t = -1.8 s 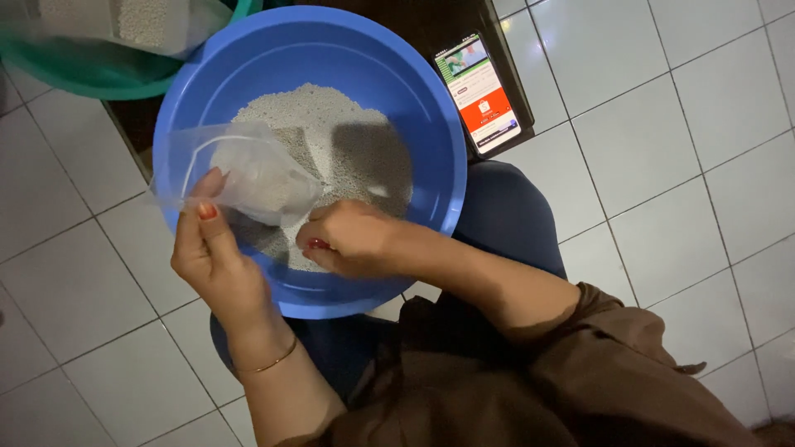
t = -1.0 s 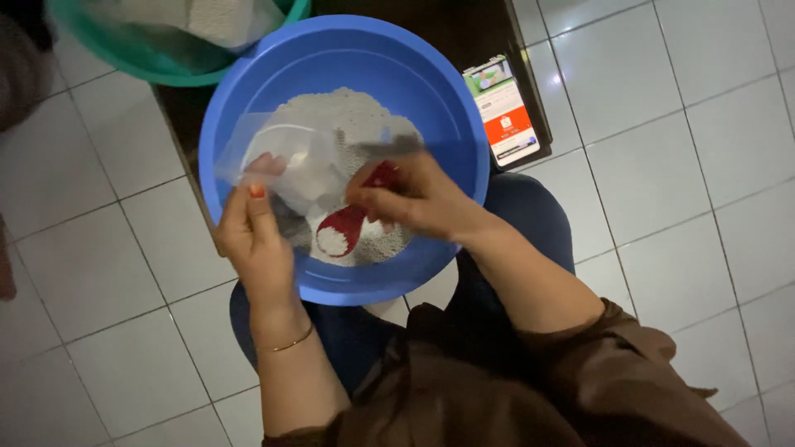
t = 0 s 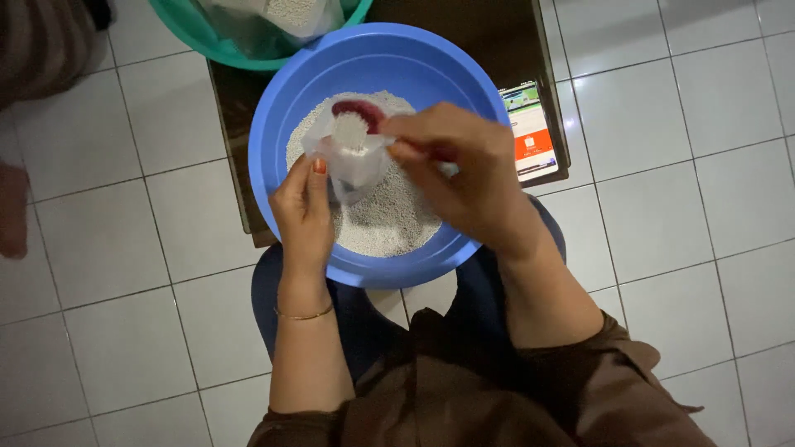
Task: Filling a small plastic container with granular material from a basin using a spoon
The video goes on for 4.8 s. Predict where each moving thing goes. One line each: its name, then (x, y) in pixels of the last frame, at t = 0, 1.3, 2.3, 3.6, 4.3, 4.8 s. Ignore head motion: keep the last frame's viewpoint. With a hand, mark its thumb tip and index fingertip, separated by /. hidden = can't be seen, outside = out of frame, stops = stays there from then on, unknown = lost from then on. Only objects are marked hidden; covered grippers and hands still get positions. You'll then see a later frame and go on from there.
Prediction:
red plastic spoon: (391, 129) (414, 141) (407, 96) (338, 141) (357, 109) (387, 186)
clear plastic pouch: (348, 151) (296, 166) (279, 148) (232, 150) (252, 150) (264, 145)
left hand: (319, 163)/(335, 146) (245, 190)/(271, 183) (248, 177)/(262, 154) (188, 204)/(180, 162) (203, 194)/(200, 155) (226, 191)/(256, 180)
right hand: (393, 146)/(380, 132) (416, 137)/(408, 129) (410, 99)/(403, 86) (334, 149)/(320, 138) (361, 120)/(355, 110) (393, 202)/(385, 189)

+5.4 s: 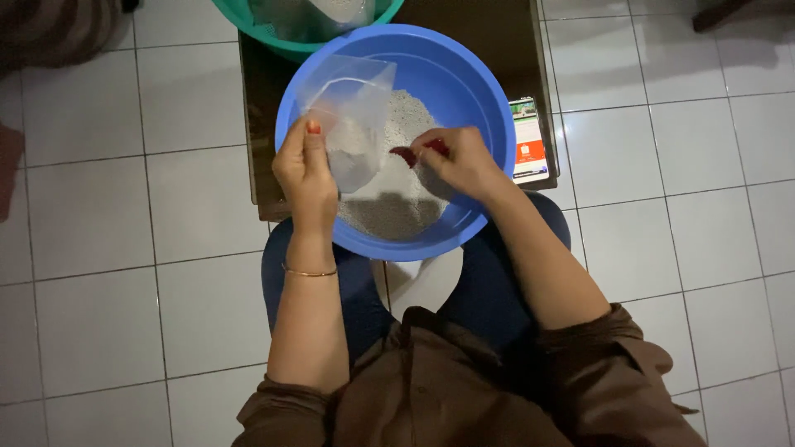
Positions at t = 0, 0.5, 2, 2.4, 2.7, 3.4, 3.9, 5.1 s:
red plastic spoon: (419, 151) (452, 115) (420, 135) (466, 89) (493, 33) (454, 99) (417, 138) (412, 96)
clear plastic pouch: (345, 122) (351, 124) (354, 122) (359, 125) (362, 123) (361, 122) (352, 123) (361, 129)
left hand: (311, 130)/(328, 124) (312, 127)/(332, 128) (322, 127)/(329, 117) (326, 126)/(341, 134) (329, 128)/(341, 138) (328, 129)/(333, 151) (321, 131)/(327, 119) (332, 132)/(335, 152)
right hand: (421, 151)/(412, 144) (477, 96)/(470, 98) (420, 130)/(416, 132) (489, 72)/(479, 75) (523, 16)/(502, 19) (458, 87)/(452, 93) (413, 133)/(411, 134) (413, 106)/(405, 90)

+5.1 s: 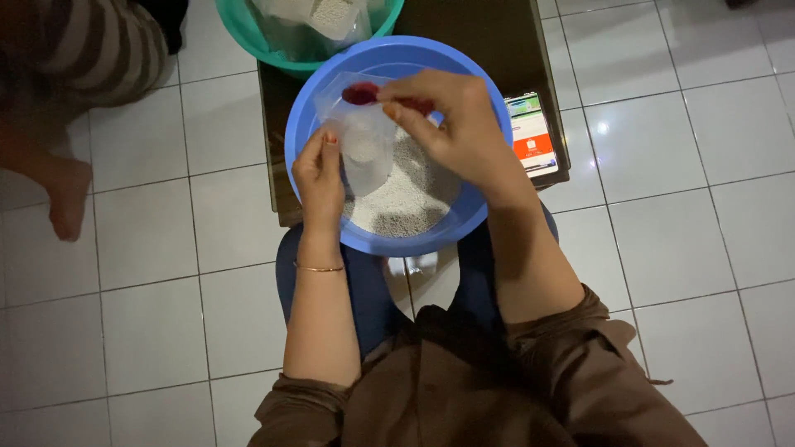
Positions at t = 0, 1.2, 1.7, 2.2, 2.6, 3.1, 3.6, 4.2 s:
red plastic spoon: (385, 97) (390, 121) (381, 127) (381, 123) (395, 119) (441, 56) (424, 102) (429, 112)
clear plastic pouch: (358, 134) (361, 136) (373, 118) (349, 145) (343, 165) (328, 145) (348, 129) (354, 127)
right hand: (386, 106)/(379, 92) (374, 127)/(368, 123) (375, 129)/(372, 134) (370, 144)/(370, 158) (391, 138)/(390, 166) (462, 89)/(447, 79) (417, 97)/(412, 100) (433, 87)/(428, 93)

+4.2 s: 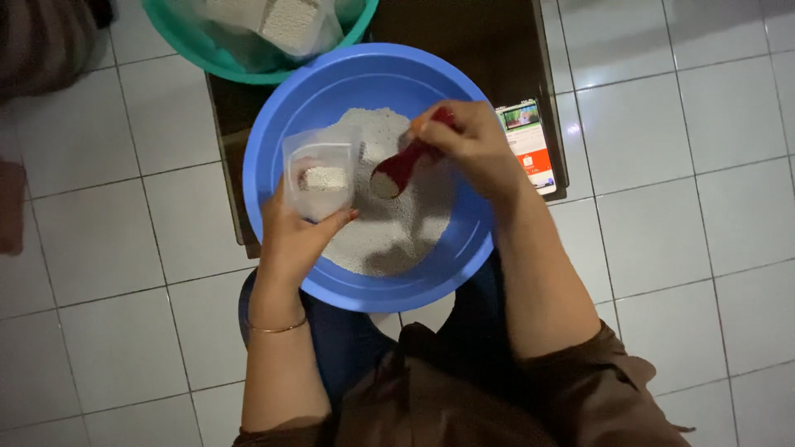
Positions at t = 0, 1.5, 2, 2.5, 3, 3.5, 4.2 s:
red plastic spoon: (411, 156) (396, 170) (409, 162) (456, 124) (439, 141) (402, 172) (442, 147)
clear plastic pouch: (322, 173) (319, 168) (321, 169) (340, 172) stops
left hand: (357, 211)/(319, 159) (349, 204)/(313, 157) (351, 211)/(316, 160) (363, 221)/(340, 173) (364, 224)/(333, 171) (368, 223)/(322, 158) (355, 219)/(334, 168)
right hand: (415, 127)/(409, 133) (387, 160)/(384, 159) (421, 130)/(417, 135) (497, 94)/(486, 107) (460, 130)/(453, 138) (396, 155)/(393, 161) (466, 110)/(459, 121)

